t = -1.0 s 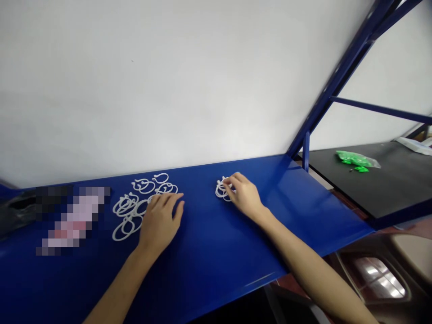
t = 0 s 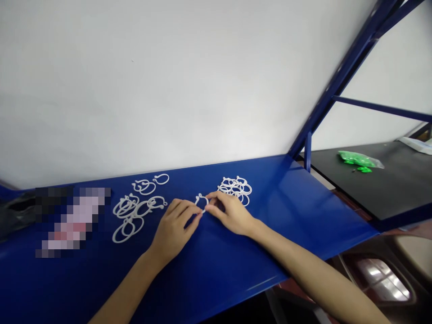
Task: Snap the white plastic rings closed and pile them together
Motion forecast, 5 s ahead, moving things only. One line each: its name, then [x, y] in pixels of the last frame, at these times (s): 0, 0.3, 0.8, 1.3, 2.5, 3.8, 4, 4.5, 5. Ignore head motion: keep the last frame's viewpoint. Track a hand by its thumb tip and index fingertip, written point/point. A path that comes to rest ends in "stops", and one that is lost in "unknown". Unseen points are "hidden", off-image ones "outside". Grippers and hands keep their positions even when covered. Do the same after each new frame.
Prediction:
white plastic ring: [202, 202] [203, 208] [205, 210] [209, 210] [205, 215] [239, 176] stops
white plastic ring: [181, 204] [192, 213] [188, 215] [182, 215] [184, 210] [197, 211] [199, 211] [199, 214] [201, 215]
left hand: [198, 214]/[200, 214] [197, 211]/[196, 204] [190, 208]/[192, 204] [197, 210]/[196, 210] [196, 213]/[197, 216] [193, 206]/[190, 202] [196, 208]/[192, 206] [196, 210]/[196, 208] [199, 210]/[199, 207]
right hand: [207, 205]/[206, 199] [207, 207]/[204, 203] [209, 207]/[201, 205] [209, 204]/[207, 204] [205, 213]/[203, 216] [206, 209]/[205, 201] [204, 212]/[199, 208] stops

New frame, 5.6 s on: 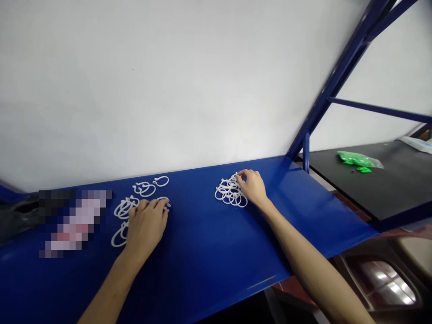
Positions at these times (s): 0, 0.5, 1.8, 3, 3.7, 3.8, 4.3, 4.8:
white plastic ring: [162, 206] [182, 205] [233, 180] hidden hidden hidden hidden hidden
white plastic ring: hidden hidden hidden [197, 210] [197, 222] [197, 221] [200, 212] [243, 177]
left hand: [167, 209]/[168, 202] [184, 204]/[185, 199] [176, 204]/[174, 198] [189, 202]/[191, 196] [194, 210]/[194, 215] [195, 211]/[193, 216] [190, 203]/[191, 201] [165, 207]/[166, 202]
right hand: [239, 176]/[238, 177] [220, 189]/[217, 186] [232, 180]/[228, 177] [202, 214]/[196, 203] [204, 216]/[197, 219] [204, 217]/[197, 220] [206, 207]/[199, 206] [243, 174]/[241, 173]

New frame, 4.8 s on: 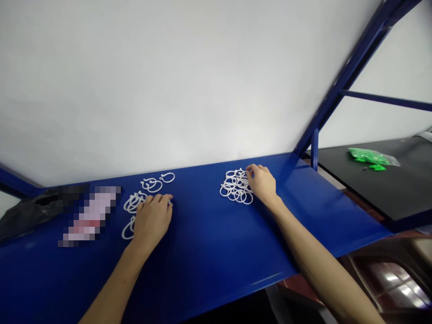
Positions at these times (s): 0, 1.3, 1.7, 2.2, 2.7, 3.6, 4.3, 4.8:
white plastic ring: hidden [204, 209] [203, 213] [218, 197] [230, 177] hidden hidden hidden
white plastic ring: [167, 177] [167, 177] [167, 177] [167, 177] [167, 177] [206, 196] [204, 208] [205, 208]
left hand: [171, 203]/[173, 198] [199, 207]/[202, 207] [195, 210]/[200, 212] [201, 206]/[201, 202] [185, 193]/[178, 182] [203, 209]/[206, 213] [198, 203]/[202, 206] [199, 205]/[205, 205]
right hand: [248, 171]/[247, 170] [208, 208]/[202, 208] [208, 215]/[201, 216] [221, 191]/[215, 187] [231, 178]/[230, 178] [210, 197]/[210, 194] [209, 206]/[205, 209] [209, 208]/[206, 211]

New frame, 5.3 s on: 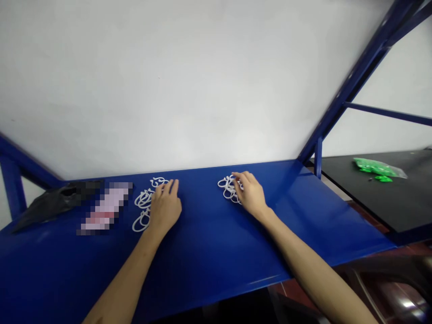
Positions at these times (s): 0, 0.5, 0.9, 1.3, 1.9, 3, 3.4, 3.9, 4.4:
white plastic ring: [163, 184] [173, 194] [208, 198] [209, 204] [206, 209] [208, 202] [209, 206] [238, 180] hidden
left hand: [178, 196]/[179, 183] [180, 197]/[177, 197] [205, 207]/[209, 206] [203, 198]/[205, 197] [204, 202]/[208, 201] [207, 198]/[207, 193] [206, 202]/[207, 200] [183, 190]/[174, 179] [168, 192]/[163, 183]
right hand: [234, 181]/[230, 176] [240, 179]/[239, 175] [215, 199]/[213, 194] [215, 202]/[211, 199] [211, 211]/[207, 210] [212, 201]/[207, 196] [213, 204]/[209, 208] [237, 179]/[235, 180] [240, 177]/[239, 178]

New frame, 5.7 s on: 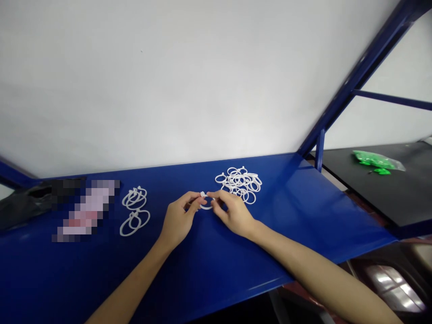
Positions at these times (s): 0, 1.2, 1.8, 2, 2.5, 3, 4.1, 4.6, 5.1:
white plastic ring: [206, 202] [231, 169] hidden hidden hidden hidden hidden hidden hidden
white plastic ring: hidden hidden [172, 203] [193, 208] [203, 204] [201, 208] [231, 178] hidden hidden
white plastic ring: hidden hidden [162, 197] [185, 198] [167, 201] [166, 203] [171, 205] [198, 203] [205, 207]
left hand: [202, 196]/[204, 198] [144, 195]/[143, 193] [169, 196]/[170, 192] [191, 200]/[190, 193] [182, 195]/[174, 195] [198, 201]/[201, 205] [168, 200]/[170, 198] [192, 198]/[190, 202] [202, 203]/[203, 208]
right hand: [213, 203]/[207, 198] [230, 168]/[229, 170] [204, 205]/[202, 199] [199, 210]/[198, 202] [209, 202]/[205, 198] [208, 209]/[206, 211] [227, 179]/[225, 179] [209, 206]/[208, 200] [212, 205]/[207, 205]

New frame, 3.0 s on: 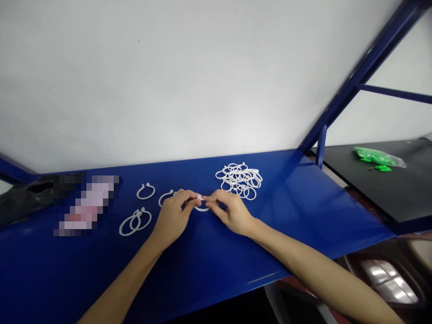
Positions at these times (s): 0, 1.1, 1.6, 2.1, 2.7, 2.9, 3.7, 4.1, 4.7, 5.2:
white plastic ring: [202, 203] [231, 174] hidden hidden hidden hidden hidden hidden hidden hidden
white plastic ring: [167, 199] [171, 200] [198, 198] [205, 203] [207, 208] [207, 208] [242, 176] hidden hidden hidden
white plastic ring: [146, 191] [146, 191] [146, 191] [146, 191] [146, 191] [146, 191] [147, 188] [185, 184] [208, 193] [207, 201]
left hand: [198, 197]/[201, 201] [168, 195]/[170, 194] [192, 194]/[190, 198] [202, 199]/[203, 204] [203, 205]/[201, 215] [203, 205]/[202, 213] [156, 189]/[151, 190] [186, 193]/[186, 194] [206, 204]/[209, 202] [206, 199]/[209, 200]
right hand: [208, 204]/[206, 207] [227, 175]/[226, 175] [209, 202]/[209, 195] [212, 201]/[207, 201] [213, 208]/[211, 212] [213, 207]/[208, 208] [238, 181]/[235, 179] [221, 191]/[219, 187] [215, 196]/[212, 190] [213, 201]/[209, 200]

